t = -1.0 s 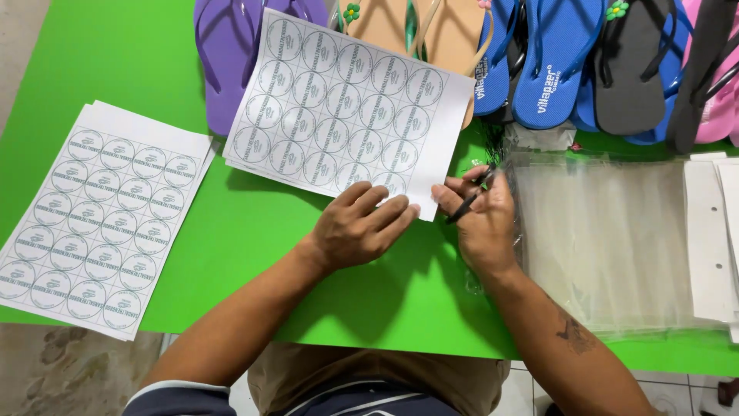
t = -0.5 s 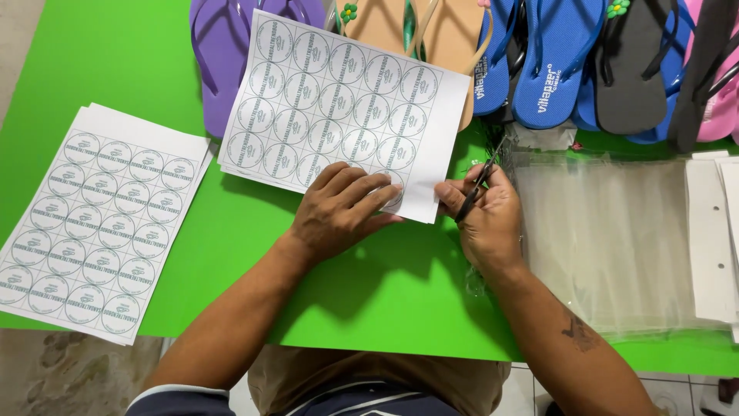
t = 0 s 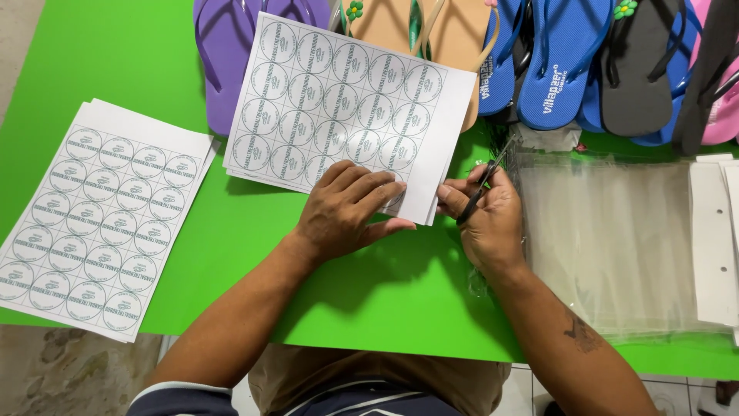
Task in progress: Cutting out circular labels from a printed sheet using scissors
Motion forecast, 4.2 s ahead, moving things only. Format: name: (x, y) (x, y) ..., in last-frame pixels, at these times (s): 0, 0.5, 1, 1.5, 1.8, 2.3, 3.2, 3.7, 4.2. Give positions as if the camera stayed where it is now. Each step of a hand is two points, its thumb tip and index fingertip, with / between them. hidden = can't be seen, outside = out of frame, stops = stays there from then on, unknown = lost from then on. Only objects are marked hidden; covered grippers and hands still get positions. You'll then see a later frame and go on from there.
black-handled scissors: (483, 185) (485, 183) (482, 184) (480, 186) (482, 187) (481, 185) (522, 184) (505, 185) (512, 181)
printed sheet of circular labels: (349, 114) (349, 115) (152, 88) (87, 201) (80, 216) (86, 220) stops
printed sheet of circular labels: hidden hidden (339, 127) (338, 128) (337, 131) (342, 138) (307, 90) (404, 84) (410, 77)
left hand: (415, 224)/(404, 185) (351, 157)/(353, 141) (82, 143)/(81, 112) (156, 240)/(128, 207) (219, 196)/(181, 177) (240, 158)/(231, 160) (218, 99)/(228, 98) (379, 157)/(383, 167) (420, 184)/(429, 205)
right hand: (443, 187)/(470, 179) (448, 186)/(473, 175) (444, 189)/(474, 180) (442, 191)/(471, 182) (443, 191)/(472, 180) (444, 189)/(474, 179) (488, 174)/(503, 172) (467, 177)/(494, 173) (472, 173)/(501, 170)

